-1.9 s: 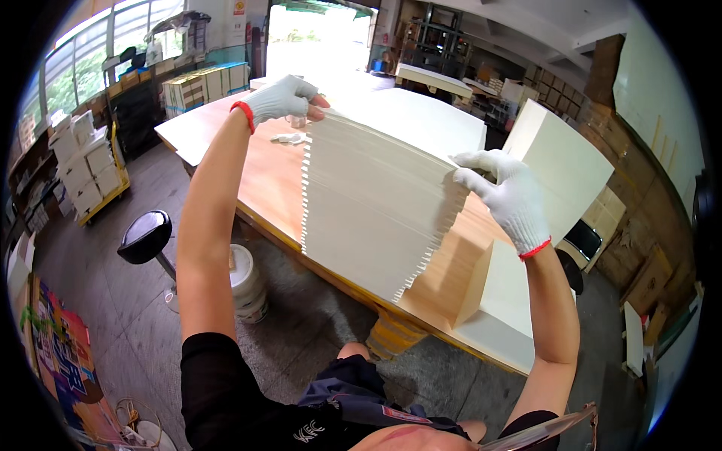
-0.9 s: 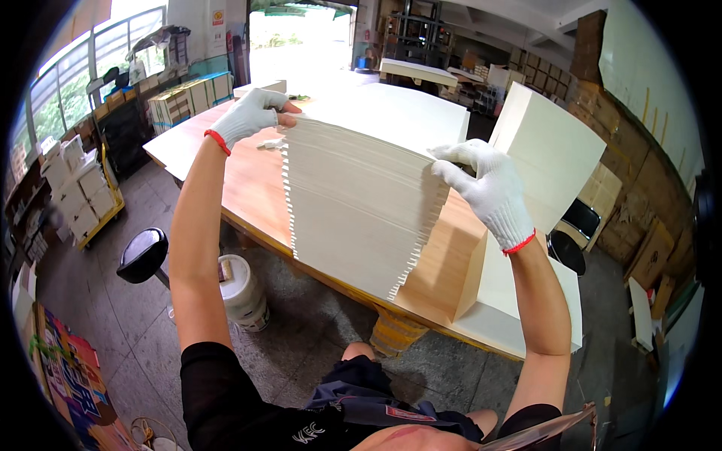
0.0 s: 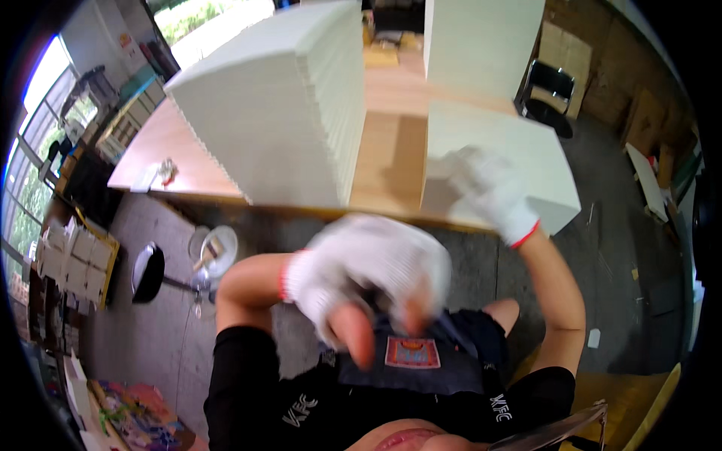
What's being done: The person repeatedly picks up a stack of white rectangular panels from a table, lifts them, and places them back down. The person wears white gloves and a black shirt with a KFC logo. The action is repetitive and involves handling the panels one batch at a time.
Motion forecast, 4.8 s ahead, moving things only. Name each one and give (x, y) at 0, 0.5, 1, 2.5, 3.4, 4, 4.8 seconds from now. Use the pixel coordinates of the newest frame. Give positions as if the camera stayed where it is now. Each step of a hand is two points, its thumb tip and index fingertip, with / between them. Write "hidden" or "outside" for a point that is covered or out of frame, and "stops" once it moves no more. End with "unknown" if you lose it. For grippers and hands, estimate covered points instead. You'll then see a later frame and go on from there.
batch of white panels: (496, 152) (496, 152) (482, 154) (481, 149) stops
left hand: (351, 385)/(407, 334) (517, 442)/(513, 439) (571, 214)/(571, 208) (546, 194)/(553, 183) stops
right hand: (460, 178)/(458, 158) (584, 212)/(588, 199) (574, 201)/(573, 215) (582, 184)/(571, 191) stops

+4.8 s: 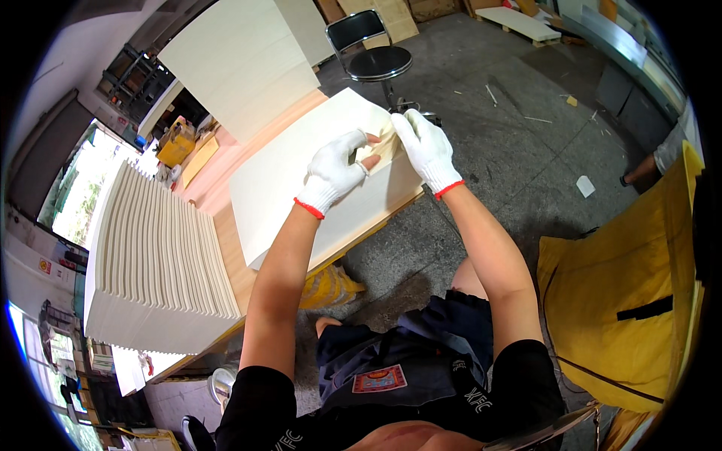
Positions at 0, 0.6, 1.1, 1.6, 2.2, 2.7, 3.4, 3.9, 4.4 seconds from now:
batch of white panels: (310, 165) (311, 164) (311, 164) (311, 164) (311, 163) (310, 162) (312, 163) (264, 100) (163, 208)
left hand: (373, 159)/(372, 142) (375, 159)/(372, 142) (379, 165)/(372, 144) (361, 149)/(374, 132) (372, 157)/(376, 142) (362, 150)/(375, 137) (375, 166)/(382, 142) (283, 143)/(276, 140) (145, 208)/(144, 205)
right hand: (395, 117)/(403, 129) (395, 118)/(402, 129) (397, 118)/(402, 129) (399, 142)/(417, 134) (399, 117)/(404, 129) (396, 117)/(403, 130) (397, 118)/(404, 127) (331, 173)/(340, 158) (261, 275)/(254, 222)

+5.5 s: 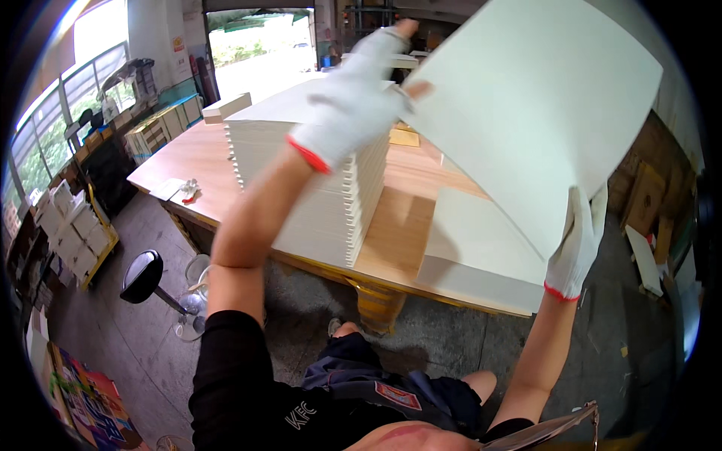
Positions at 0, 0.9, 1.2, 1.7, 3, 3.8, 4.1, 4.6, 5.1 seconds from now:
batch of white panels: (536, 113) (331, 101) (328, 102) (327, 102) (327, 104) (343, 84) stops
left hand: (432, 95)/(418, 33) (250, 124)/(255, 112) (246, 124)/(250, 112) (245, 125)/(247, 116) (239, 127)/(240, 124) (501, 269)/(516, 265) (527, 265)/(536, 264) (534, 271)/(540, 265) (534, 270)/(542, 261)
right hand: (578, 189)/(593, 166) (359, 120)/(366, 114) (356, 124)/(358, 118) (357, 127)/(358, 122) (347, 137)/(351, 122) (562, 287)/(565, 296) (552, 268)/(561, 272) (568, 267)/(557, 275) (566, 268)/(555, 276)

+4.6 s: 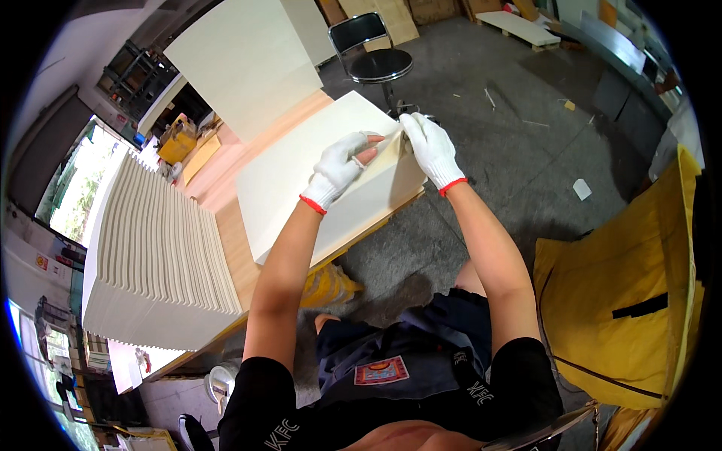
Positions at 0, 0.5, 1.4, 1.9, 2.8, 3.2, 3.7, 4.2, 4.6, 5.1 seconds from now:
right hand: (405, 116)/(407, 129) (404, 119)/(406, 133) (401, 120)/(404, 129) (403, 120)/(405, 130) (402, 121)/(406, 131) (399, 122)/(404, 133) (399, 122)/(404, 131) (399, 122)/(406, 133) (397, 123)/(405, 135) (407, 136)/(425, 145)

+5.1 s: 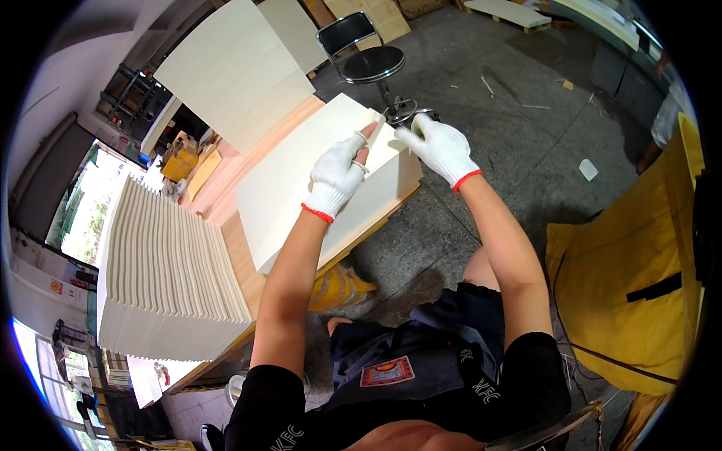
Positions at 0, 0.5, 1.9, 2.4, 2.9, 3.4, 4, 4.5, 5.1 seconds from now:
batch of white panels: (312, 169) (312, 169) (178, 167) (165, 201) (191, 95) (78, 186) (109, 272) stops
left hand: (364, 153)/(371, 136) (363, 152)/(374, 144) (176, 181)/(174, 178) (139, 222)/(144, 219) (213, 169)/(140, 142) (60, 303)/(51, 289) (101, 322)/(104, 318) (107, 328)/(103, 318) (109, 331)/(103, 320)
right hand: (398, 133)/(419, 139) (389, 118)/(397, 130) (266, 256)/(271, 212) (271, 278)/(261, 227) (273, 184)/(253, 138) (79, 185)/(82, 147) (101, 278)/(111, 247) (111, 284)/(113, 269) (113, 287)/(113, 274)

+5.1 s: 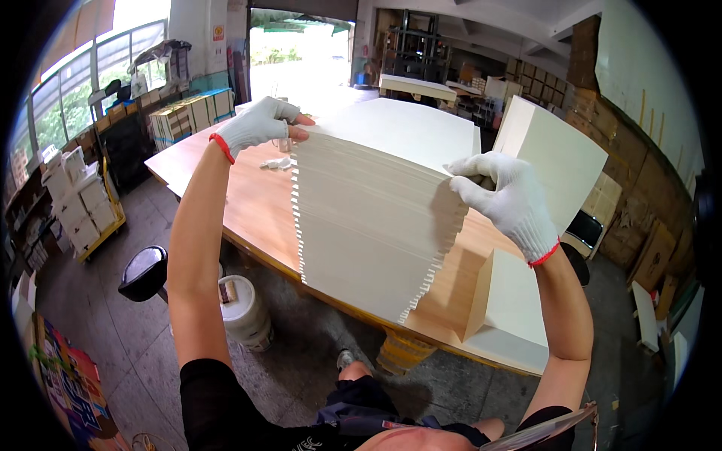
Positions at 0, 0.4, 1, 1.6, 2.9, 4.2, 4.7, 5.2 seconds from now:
batch of white panels: (397, 131) (397, 130) (396, 130) (395, 134) (421, 128) (421, 128) hidden hidden
left hand: (303, 139)/(309, 125) (302, 138)/(309, 123) (306, 132)/(309, 125) (294, 122)/(309, 127) (554, 321)/(551, 315) (554, 320)/(552, 319) (555, 330)/(549, 323) (562, 327)/(557, 319)
right hand: (459, 184)/(458, 173) (457, 183)/(456, 173) (460, 183)/(456, 174) (457, 187)/(455, 181) (569, 347)/(569, 340) (572, 351)/(571, 344) (571, 352)/(571, 345) (577, 349)/(576, 342)

